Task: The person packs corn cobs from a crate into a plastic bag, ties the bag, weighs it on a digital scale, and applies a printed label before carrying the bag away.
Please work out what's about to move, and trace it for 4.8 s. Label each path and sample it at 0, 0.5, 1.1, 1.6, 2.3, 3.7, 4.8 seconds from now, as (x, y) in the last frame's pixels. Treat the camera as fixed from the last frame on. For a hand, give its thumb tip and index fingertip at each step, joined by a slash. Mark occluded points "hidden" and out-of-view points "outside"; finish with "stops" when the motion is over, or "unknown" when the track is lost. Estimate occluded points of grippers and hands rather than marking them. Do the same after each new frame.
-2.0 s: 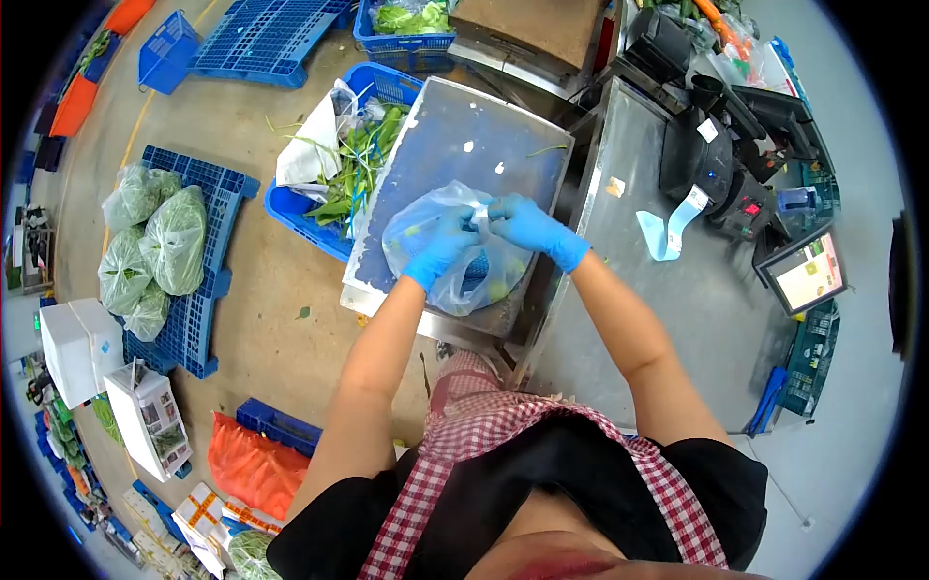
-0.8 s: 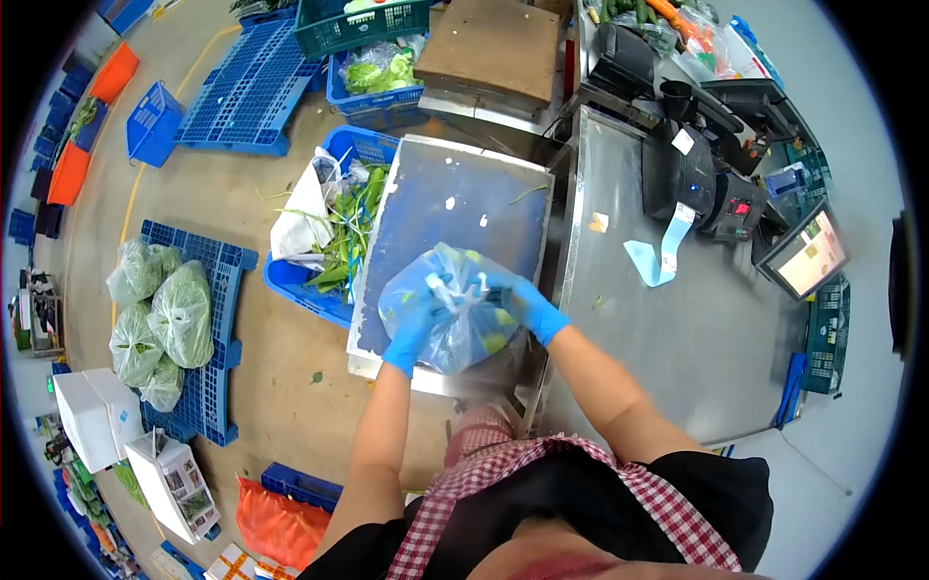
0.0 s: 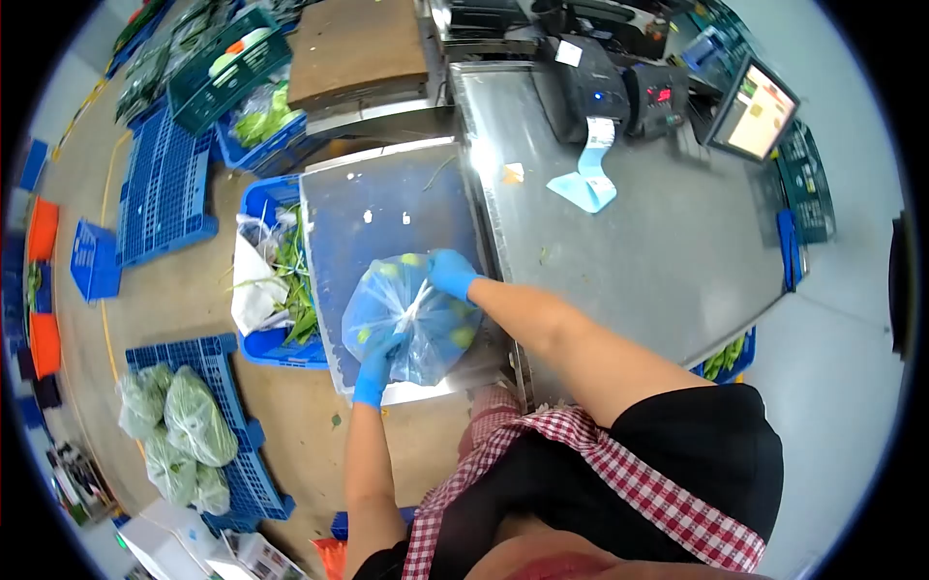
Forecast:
knotted plastic bag of corn: (411, 319) (415, 317) (420, 310) (420, 310) (420, 310) (234, 403) (169, 431)
small white printed label: (601, 130) (601, 130) (601, 130) (598, 128) (522, 202) hidden hidden
left hand: (395, 332)/(404, 331) (377, 341)/(386, 338) (587, 181)/(567, 158) (608, 145)/(604, 140) (577, 304)/(568, 290) (326, 557)/(330, 551) (270, 530)/(273, 531)
right hand: (434, 266)/(431, 264) (435, 281)/(425, 268) (639, 159)/(637, 149) (615, 134)/(614, 127) (514, 203)/(510, 193) (210, 411)/(210, 402) (391, 451)/(402, 445)

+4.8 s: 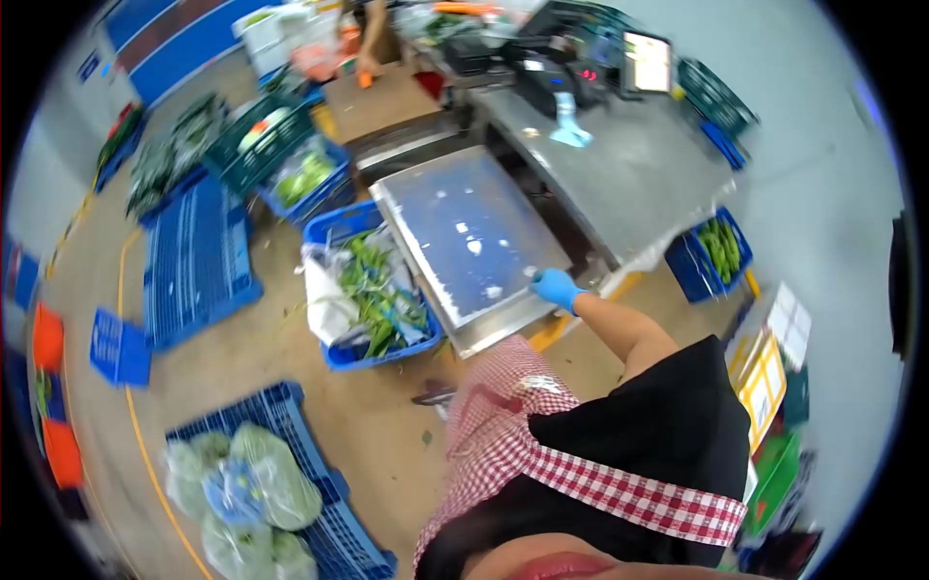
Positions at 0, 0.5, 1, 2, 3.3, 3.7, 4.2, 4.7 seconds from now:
left hand: (407, 526)/(412, 526) (476, 309)/(478, 309) (642, 126)/(637, 121) (632, 66)/(614, 53) (700, 156)/(690, 154) (724, 160)/(728, 167) (731, 162)/(729, 168) (725, 194)/(719, 201)
right hand: (532, 288)/(537, 288) (642, 329)/(644, 334) (716, 290)/(714, 294) (736, 239)/(734, 241) (731, 196)/(724, 198) (736, 151)/(719, 155) (737, 158)/(721, 160) (731, 228)/(726, 232)

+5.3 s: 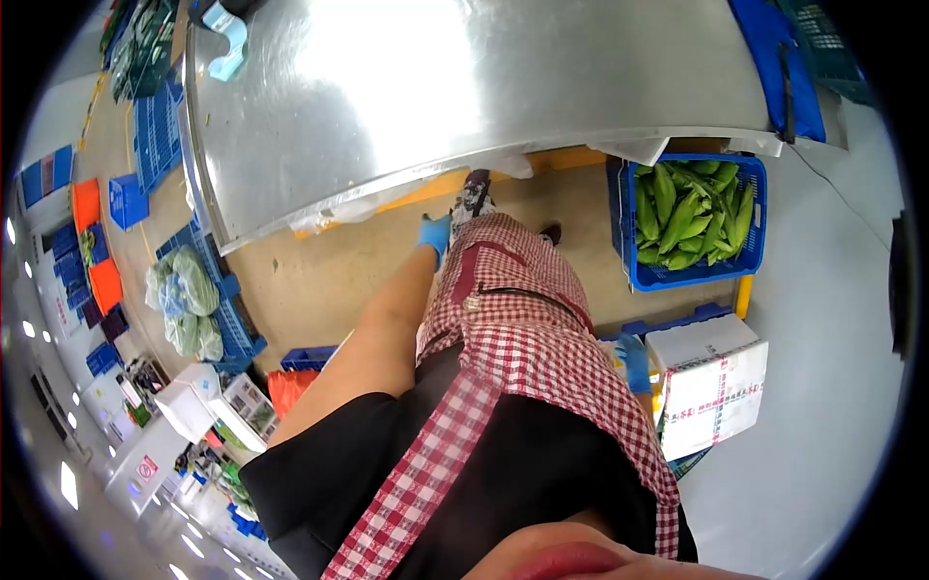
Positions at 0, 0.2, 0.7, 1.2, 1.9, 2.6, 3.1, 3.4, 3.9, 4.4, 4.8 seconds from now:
translucent white plastic bag: hidden hidden (336, 217) (390, 225) (573, 306) (670, 338) (619, 286) (622, 296) (671, 280) (635, 261) (615, 249)
green corn cob in husk: hidden hidden hidden hidden hidden hidden (673, 218) (673, 218) (673, 218) (683, 214) (599, 240)
left hand: (452, 213)/(429, 214) (394, 200)/(376, 210) (341, 195)/(350, 195) (463, 264)/(454, 274) (513, 299)/(521, 261) (623, 337)/(614, 332) (516, 308)/(516, 289) (561, 350)/(564, 328) (652, 338)/(641, 311) (605, 291)/(596, 277) (590, 264)/(582, 251)
right hand: (623, 339)/(619, 336) (656, 347)/(653, 344) (545, 347)/(552, 342) (543, 321)/(546, 320) (637, 373)/(635, 372) (641, 376)/(688, 365) (656, 312)/(654, 306) (672, 274)/(670, 266) (698, 230)/(690, 226) (682, 214)/(683, 215) (600, 251)/(600, 228)

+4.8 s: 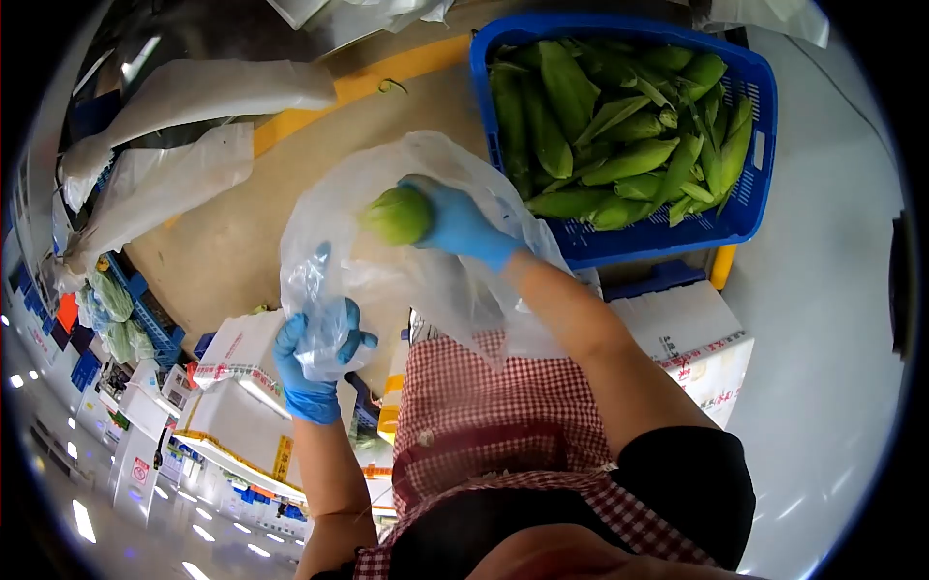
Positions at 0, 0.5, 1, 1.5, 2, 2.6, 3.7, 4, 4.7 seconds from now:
translucent white plastic bag: (406, 246) (416, 230) (401, 239) (429, 211) (429, 195) (421, 218) stops
green corn cob in husk: (398, 215) (432, 185) (432, 185) (432, 185) hidden hidden hidden hidden hidden
broad green corn cob in husk: (568, 84) (570, 77) (503, 195) hidden hidden hidden hidden hidden hidden
green corn cob in husk: (546, 133) (546, 133) (546, 133) (542, 115) (404, 187) hidden hidden hidden hidden
green corn cob in husk: (631, 159) (631, 159) (631, 159) (631, 159) (631, 159) (631, 167) (451, 174) hidden hidden
green corn cob in husk: (643, 186) (643, 186) (643, 186) (643, 186) (643, 186) (643, 186) (638, 188) (605, 177) hidden
left hand: (298, 320)/(323, 263) (347, 271)/(359, 232) (338, 279)/(355, 219) (372, 268)/(387, 204) (328, 246)/(337, 193) (353, 288)/(360, 254) (371, 286)/(356, 242) (383, 297)/(367, 244) (377, 288)/(360, 241)
right hand: (409, 234)/(405, 185) (556, 90)/(584, 78) (464, 239)/(469, 183) (532, 139)/(558, 129) (404, 223)/(415, 171) (639, 168)/(635, 151) (643, 197)/(636, 171) (609, 203)/(640, 169) (612, 208)/(612, 185)

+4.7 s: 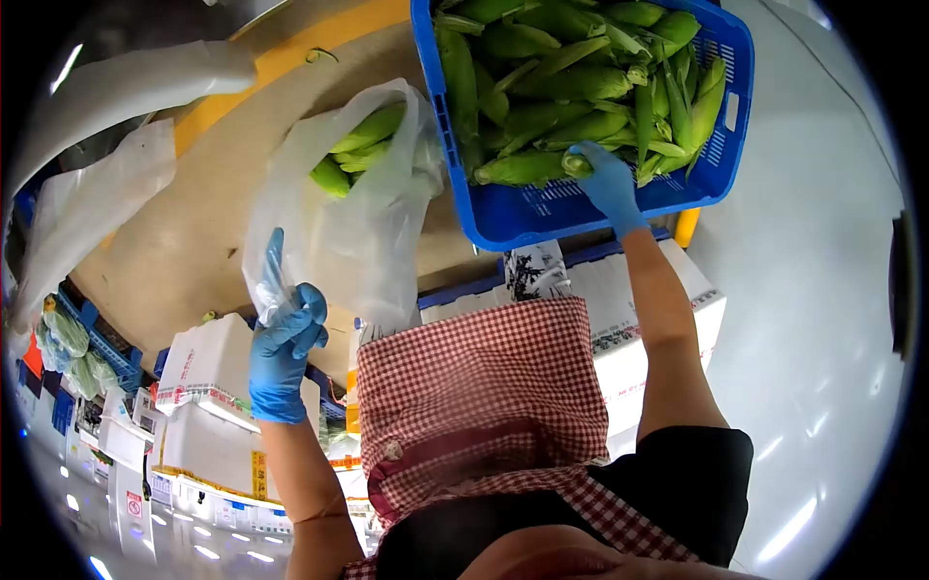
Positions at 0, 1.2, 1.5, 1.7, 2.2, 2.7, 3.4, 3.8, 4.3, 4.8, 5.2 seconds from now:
translucent white plastic bag: (348, 203) (347, 187) (351, 182) (340, 186) (335, 191) (335, 179) (339, 170) (332, 174) (321, 177) (337, 169) (319, 168)
green corn cob in husk: (523, 168) (514, 167) (508, 170) (519, 169) (338, 179) (329, 194) hidden hidden hidden hidden hidden
green corn cob in husk: (549, 119) (549, 119) (549, 119) (549, 119) (549, 119) (525, 130) (323, 164) hidden hidden hidden hidden
long green corn cob in husk: (459, 87) (459, 87) (459, 87) (459, 87) (459, 87) (459, 87) (469, 87) (508, 91) (306, 200) hidden hidden
green corn cob in husk: hidden hidden hidden hidden hidden hidden hidden hidden (474, 91) (488, 109) (436, 200)
left hand: (305, 311)/(280, 248) (316, 302)/(293, 244) (313, 301)/(289, 250) (305, 308)/(279, 245) (280, 344)/(263, 249) (317, 322)/(289, 244) (308, 314)/(286, 246) (312, 314)/(288, 244) (252, 305)/(235, 231) (306, 293)/(279, 229) (273, 299)/(266, 219)
right hand: (580, 172)/(579, 146) (545, 157)/(541, 144) (508, 178)/(506, 157) (517, 179)/(525, 154) (361, 206)/(370, 183) (536, 131)/(532, 105) (466, 65)/(477, 60) (495, 106)/(506, 91) (372, 182)/(370, 165) (474, 111)/(487, 107) (356, 240)/(357, 194)

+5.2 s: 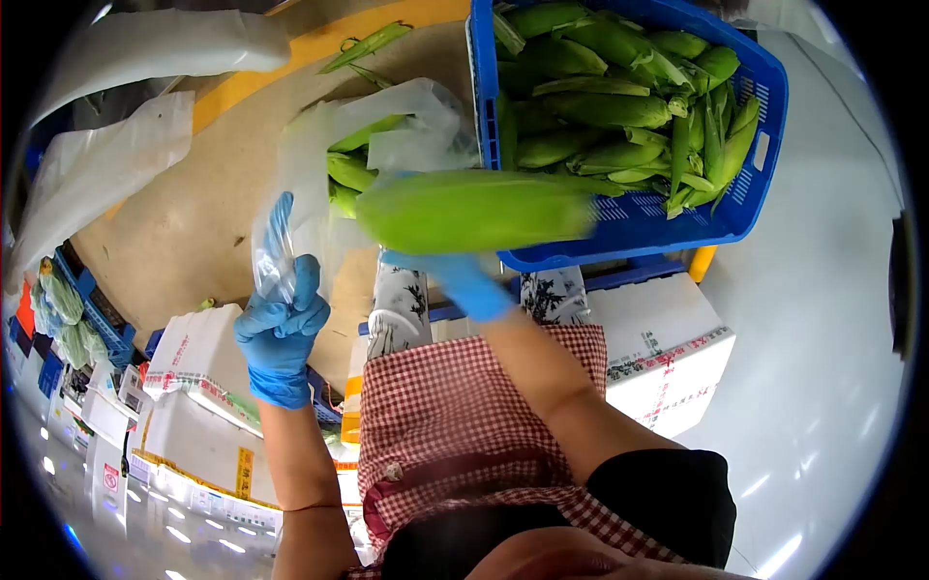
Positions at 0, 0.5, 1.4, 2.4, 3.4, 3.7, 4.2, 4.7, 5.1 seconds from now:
translucent white plastic bag: (356, 159) (372, 167) (355, 178) (373, 168) (356, 170) (372, 170) (355, 176) (351, 172) (375, 159)
green corn cob in husk: (473, 213) (354, 207) (354, 207) hidden hidden hidden hidden hidden hidden
green corn cob in husk: (552, 149) (552, 149) (541, 164) (345, 190) hidden hidden hidden hidden hidden
green corn cob in husk: hidden hidden hidden (554, 156) (346, 183) (346, 183) hidden hidden hidden
green corn cob in husk: hidden hidden hidden hidden (539, 149) (548, 154) (580, 136) (337, 174) (348, 163)
left hand: (288, 305)/(286, 211) (326, 292)/(308, 212) (303, 292)/(301, 228) (306, 283)/(297, 220) (297, 283)/(291, 225) (332, 300)/(318, 245) (305, 287)/(293, 230) (272, 269)/(270, 198) (323, 257)/(301, 187)
right hand: (380, 245)/(388, 196) (598, 124)/(605, 104) (509, 150)/(511, 163) (548, 152)/(546, 149) (425, 188)/(425, 183) (546, 150)/(542, 131) (577, 168)/(590, 140) (340, 216)/(350, 188) (580, 133)/(588, 122)

